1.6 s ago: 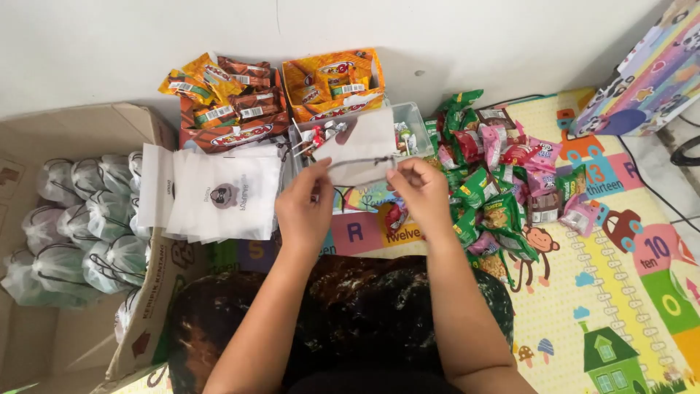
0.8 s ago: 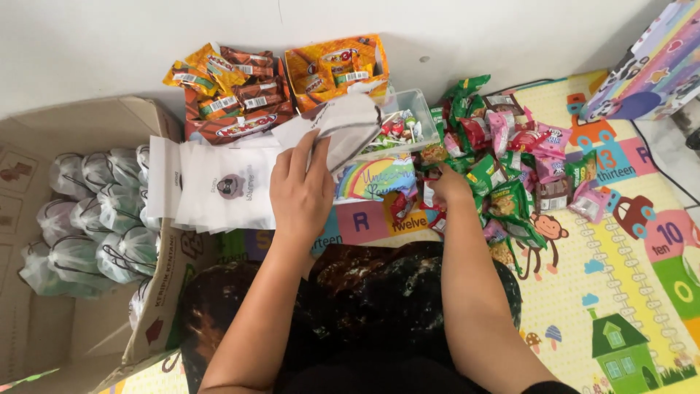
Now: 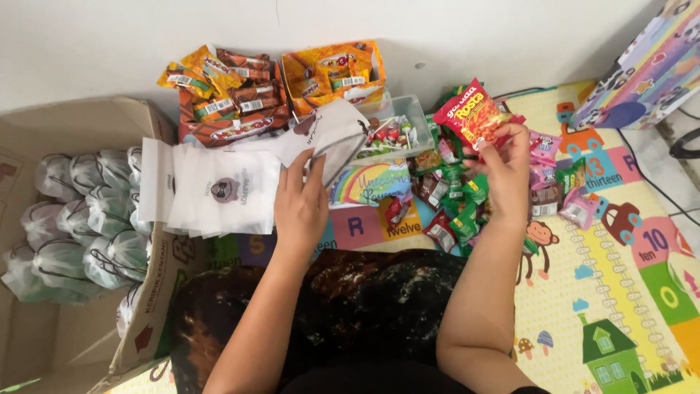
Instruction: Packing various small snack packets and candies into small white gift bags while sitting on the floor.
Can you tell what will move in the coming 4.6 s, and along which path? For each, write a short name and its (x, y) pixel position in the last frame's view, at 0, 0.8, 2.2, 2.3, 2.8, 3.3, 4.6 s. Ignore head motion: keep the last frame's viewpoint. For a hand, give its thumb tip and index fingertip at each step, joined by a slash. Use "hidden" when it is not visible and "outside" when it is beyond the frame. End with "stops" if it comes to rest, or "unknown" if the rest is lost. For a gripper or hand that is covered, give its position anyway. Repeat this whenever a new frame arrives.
translucent white drawstring gift bag with bear print: (326, 136) (321, 133) (331, 118) (336, 121) (349, 135) (376, 164) (318, 155)
red Garuda Rosta snack packet: (475, 116) (374, 140) (371, 149) (348, 136) (331, 142) (351, 174) (290, 189)
left hand: (314, 179)/(322, 156) (364, 168)/(346, 147) (341, 173)/(358, 145) (355, 183)/(378, 162) (419, 211)/(408, 174) (348, 183)/(335, 161) (286, 175)/(276, 170)
right hand: (484, 144)/(498, 133) (372, 177)/(395, 156) (368, 163)/(377, 151) (366, 161)/(373, 152) (369, 162)/(373, 150) (401, 160)/(401, 147) (400, 207)/(414, 184)

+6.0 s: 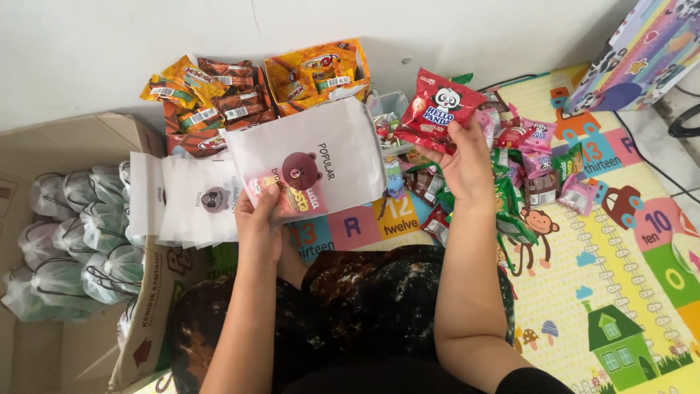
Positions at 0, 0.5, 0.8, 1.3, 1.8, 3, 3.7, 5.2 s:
translucent white drawstring gift bag with bear print: (306, 162) (308, 160) (314, 160) (332, 160) (339, 163) (365, 181) (328, 149) (204, 184)
red Garuda Rosta snack packet: (284, 195) (285, 195) (293, 196) (311, 200) (324, 205) (349, 215) (314, 191) hidden
red Hello Panda snack packet: (440, 112) (419, 124) (414, 132) (386, 136) (372, 141) (339, 172) (289, 158) (198, 179)
left hand: (278, 183)/(269, 177) (279, 185)/(269, 179) (283, 184)/(274, 178) (308, 201)/(296, 189) (318, 195)/(307, 181) (354, 206)/(346, 187) (306, 181)/(298, 173) (148, 198)/(185, 164)
right hand: (451, 124)/(455, 103) (425, 140)/(442, 103) (419, 149)/(434, 115) (401, 145)/(406, 120) (398, 157)/(409, 140) (385, 167)/(378, 157) (388, 150)/(394, 147) (252, 111)/(251, 92)

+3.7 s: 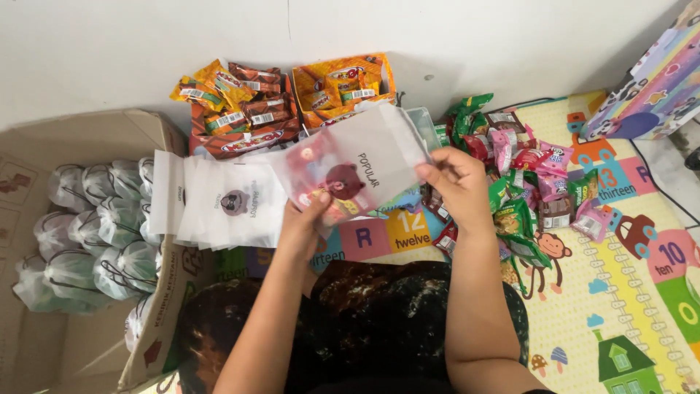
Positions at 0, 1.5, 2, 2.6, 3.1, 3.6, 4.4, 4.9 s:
translucent white drawstring gift bag with bear print: (355, 164) (226, 189) (276, 164) (298, 170) (297, 168) (302, 168) (326, 188) (340, 196)
red Garuda Rosta snack packet: (337, 204) hidden (253, 207) (280, 207) (279, 206) (284, 206) (302, 216) (314, 224)
red Hello Panda snack packet: (315, 170) (220, 183) (234, 158) (258, 163) (256, 161) (260, 160) (295, 173) (312, 179)
brown wafer snack packet: hidden (271, 111) (371, 108) (378, 147) (394, 142) (405, 158) (364, 175) (328, 175)
left hand: (331, 194)/(322, 185) (171, 200)/(208, 168) (233, 194)/(245, 172) (266, 197)/(257, 170) (266, 193)/(256, 169) (272, 193)/(260, 169) (304, 207)/(294, 189) (311, 220)/(307, 203)
right hand: (417, 169)/(423, 167) (278, 120)/(279, 102) (368, 129)/(372, 79) (385, 163)/(407, 134) (404, 154)/(432, 125) (421, 144)/(425, 133) (356, 184)/(363, 153) (350, 191)/(358, 160)

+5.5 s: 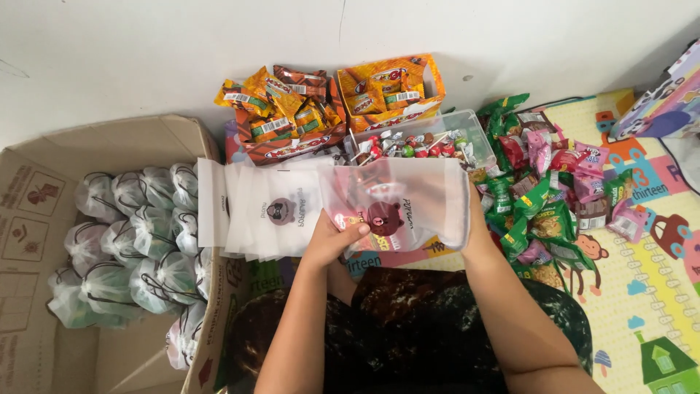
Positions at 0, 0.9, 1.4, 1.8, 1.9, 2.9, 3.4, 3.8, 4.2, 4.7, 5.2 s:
translucent white drawstring gift bag with bear print: (399, 204) (398, 214) (385, 201) (350, 170) (337, 167) (304, 149) (318, 152) (352, 162) (370, 172) (386, 185) (376, 171)
red Garuda Rosta snack packet: (367, 232) (380, 244) (367, 231) (339, 213) (327, 210) (298, 206) (311, 202) (341, 206) (346, 212) (361, 220) (354, 207)
brown wafer snack packet: (377, 182) (366, 198) (344, 187) (302, 176) (287, 176) (274, 169) (266, 165) (301, 164) (325, 167) (345, 173) (324, 167)
red lollipop: hidden hidden hidden hidden hidden hidden (433, 128) (469, 127) (412, 159) (369, 184) hidden
left hand: (377, 226)/(363, 198) (379, 223)/(360, 193) (361, 202)/(341, 185) (308, 191)/(301, 179) (290, 192)/(293, 178) (261, 191)/(283, 173) (275, 193)/(288, 175) (316, 205)/(314, 167) (339, 208)/(317, 178) (357, 215)/(340, 186) (344, 200)/(324, 176)
right hand: (406, 194)/(409, 173) (409, 198)/(403, 191) (428, 184)/(417, 186) (449, 171)/(445, 167) (473, 155)/(466, 148) (382, 160)/(377, 146) (424, 141)/(440, 125) (459, 143)/(475, 119) (423, 172)/(435, 153) (383, 197)/(363, 176) (459, 165)/(441, 147)

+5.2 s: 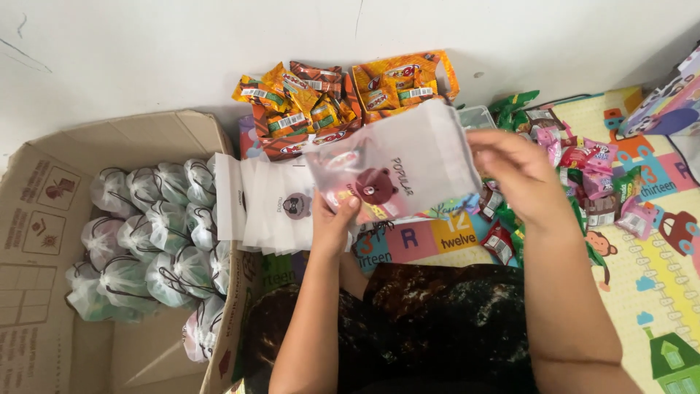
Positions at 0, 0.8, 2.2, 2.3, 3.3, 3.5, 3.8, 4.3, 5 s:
translucent white drawstring gift bag with bear print: (394, 164) (407, 151) (420, 165) (420, 167) (404, 162) (407, 158) (409, 150) (415, 150) (386, 158)
red Garuda Rosta snack packet: (372, 200) hidden hidden hidden hidden hidden hidden (426, 175) (399, 169)
brown wafer snack packet: (342, 161) (340, 172) hidden hidden hidden hidden hidden hidden (359, 165)
left hand: (362, 193)/(342, 170) (386, 199)/(319, 156) (378, 201)/(369, 172) (375, 201)/(367, 173) (293, 189)/(283, 182) (291, 182)/(283, 178) (336, 185)/(318, 163) (407, 213)/(367, 155) (368, 189)/(361, 180)
right hand: (480, 158)/(463, 140) (422, 190)/(429, 171) (457, 180)/(447, 155) (470, 175)/(451, 156) (547, 140)/(532, 133) (559, 137)/(543, 129) (417, 188)/(455, 124) (445, 160)/(468, 130) (403, 193)/(421, 177)

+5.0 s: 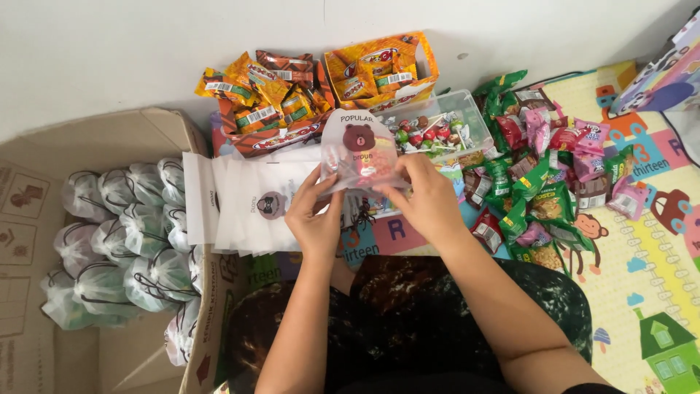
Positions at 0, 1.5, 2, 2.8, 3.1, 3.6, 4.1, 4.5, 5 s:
translucent white drawstring gift bag with bear print: (360, 151) (361, 151) (361, 153) (370, 142) (329, 173) (104, 281) (135, 339) (157, 341) (152, 343)
red Garuda Rosta snack packet: (374, 162) (372, 158) (373, 159) (388, 149) hidden hidden hidden hidden hidden
left hand: (342, 186)/(334, 176) (323, 191)/(319, 186) (321, 183)/(313, 183) (348, 190)/(316, 175) (361, 212)/(290, 198) (107, 298)/(46, 299) (120, 355)/(100, 333) (182, 344)/(146, 319) (177, 341)/(134, 315)
right hand: (381, 187)/(398, 170) (408, 173)/(429, 169) (405, 173)/(416, 169) (381, 174)/(389, 154) (373, 210)/(373, 186) (405, 170)/(410, 141) (400, 170)/(405, 147) stops

